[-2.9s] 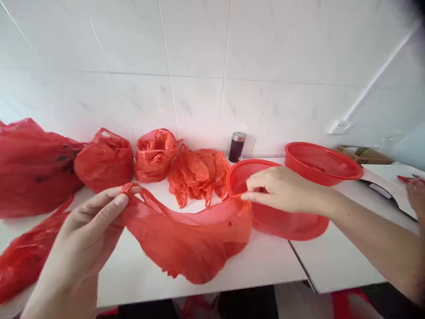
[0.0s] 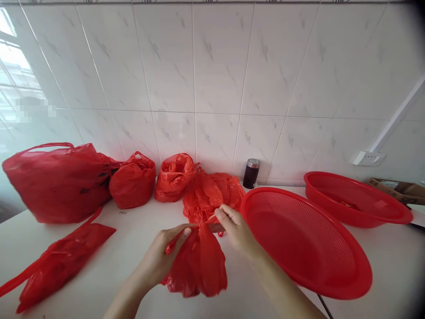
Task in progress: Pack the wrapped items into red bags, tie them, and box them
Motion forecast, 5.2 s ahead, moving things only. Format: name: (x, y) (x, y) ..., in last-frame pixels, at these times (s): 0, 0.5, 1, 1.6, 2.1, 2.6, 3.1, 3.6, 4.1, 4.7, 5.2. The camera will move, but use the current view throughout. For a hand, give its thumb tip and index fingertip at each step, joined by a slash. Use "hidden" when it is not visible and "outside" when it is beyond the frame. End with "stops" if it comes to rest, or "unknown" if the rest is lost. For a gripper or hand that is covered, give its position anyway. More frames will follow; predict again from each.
red plastic bag: (198, 262) (193, 263) (198, 281) (203, 266) (199, 276) (200, 272) (198, 273) (191, 274) (198, 274) (195, 263) (194, 264)
left hand: (195, 229)/(206, 228) (170, 238)/(180, 243) (187, 249)/(193, 244) (188, 243)/(197, 234) (186, 246)/(194, 245) (176, 254)/(186, 247) (174, 252)/(184, 246) (165, 250)/(157, 269) (181, 240)/(183, 233) (191, 239)/(193, 245) (189, 241)/(191, 247)
right hand: (215, 209)/(223, 223) (220, 221)/(218, 231) (212, 260)/(210, 261) (214, 244)/(212, 243) (214, 248)/(210, 241) (219, 249)/(211, 243) (217, 248)/(212, 248) (217, 242)/(224, 254) (219, 242)/(225, 252) (214, 248)/(216, 226) (221, 239)/(220, 238)

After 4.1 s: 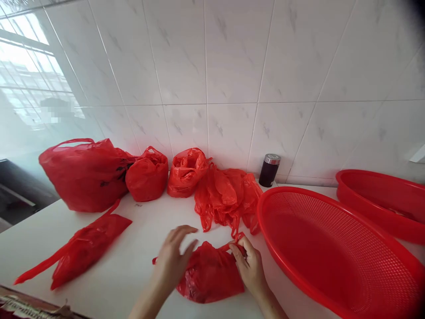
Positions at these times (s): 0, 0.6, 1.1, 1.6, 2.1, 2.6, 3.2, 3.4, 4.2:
red plastic bag: (209, 275) (207, 264) (205, 264) (164, 237) (123, 235) (107, 244) (106, 249) stops
red plastic bag: (88, 245) (88, 245) (88, 245) (88, 245) (88, 245) (88, 245) (73, 237) (65, 246) (38, 278)
left hand: (192, 239)/(194, 232) (202, 241)/(204, 246) (200, 242)/(202, 248) (169, 224)/(168, 222) (124, 222)/(120, 221) (104, 230)/(104, 223) (83, 227)/(80, 226) (70, 232)/(65, 231) (90, 234)/(85, 233)
right hand: (233, 245)/(239, 257) (227, 253)/(229, 227) (235, 242)/(234, 240) (236, 242)/(236, 245) (236, 244)/(237, 247) (231, 248)/(232, 248) (231, 247)/(231, 249) (229, 248)/(230, 249) (228, 250)/(230, 251)

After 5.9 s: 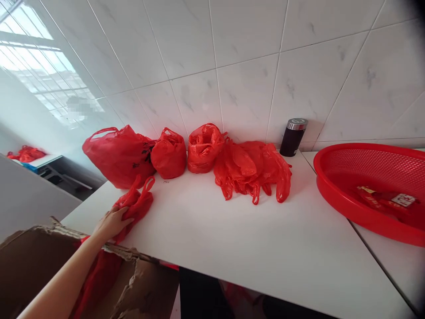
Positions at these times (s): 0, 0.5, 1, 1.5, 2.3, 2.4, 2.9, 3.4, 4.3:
red plastic bag: hidden hidden hidden (251, 158) (242, 195) (239, 195) (239, 213) (233, 221) (238, 250)
left hand: (132, 214)/(129, 209) (135, 207)/(121, 192) (208, 189)/(208, 174) (252, 198)/(247, 185) (220, 200)/(225, 206) (217, 202)/(222, 205) (218, 220)/(219, 232) (213, 227)/(215, 236) (210, 244)/(216, 230)

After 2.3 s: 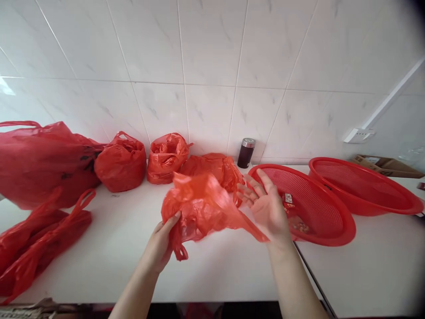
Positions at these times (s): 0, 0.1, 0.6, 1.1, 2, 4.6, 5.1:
red plastic bag: (203, 206) (200, 207) (199, 225) (194, 234) (196, 264) hidden hidden
handful of small wrapped snacks: (288, 201) (288, 201) (288, 201) (288, 201) (288, 201) (282, 201) (277, 201)
left hand: (180, 213)/(186, 219) (177, 216)/(183, 218) (177, 235)/(178, 249) (172, 244)/(173, 255) (166, 265)/(175, 247) unknown
right hand: (270, 187)/(257, 170) (271, 211)/(261, 175) (230, 218)/(233, 204) (224, 233)/(217, 220) (239, 240)/(244, 237) (284, 213)/(277, 198) (274, 211)/(272, 197)

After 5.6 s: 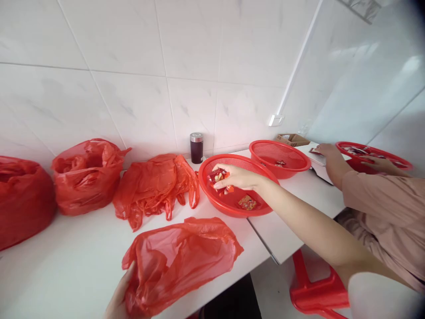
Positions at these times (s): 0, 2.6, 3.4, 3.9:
red plastic bag: (181, 261) (163, 274) (133, 250) (121, 249)
handful of small wrapped snacks: (220, 179) (185, 250) hidden hidden
red-orange snack packet: (248, 203) (160, 253) hidden hidden
right hand: (214, 189)/(211, 180) (197, 243)/(195, 235) (184, 165)/(183, 163) (175, 168)/(170, 160)

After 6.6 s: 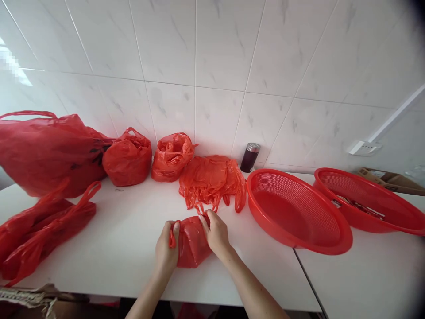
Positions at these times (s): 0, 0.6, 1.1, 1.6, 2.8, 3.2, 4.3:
red plastic bag: (193, 241) (198, 235) (199, 237) (201, 235) (205, 238) (206, 240) (179, 231)
left hand: (176, 224)/(179, 229) (181, 222)/(184, 223) (183, 226)/(188, 226) (178, 231)/(191, 220) (201, 228)/(205, 215) (190, 224)/(196, 226) (173, 212)/(173, 210)
right hand: (204, 215)/(204, 219) (220, 210)/(218, 212) (217, 223)/(214, 215) (224, 223)/(218, 211) (216, 221)/(217, 223) (228, 206)/(234, 220) (237, 203)/(234, 206)

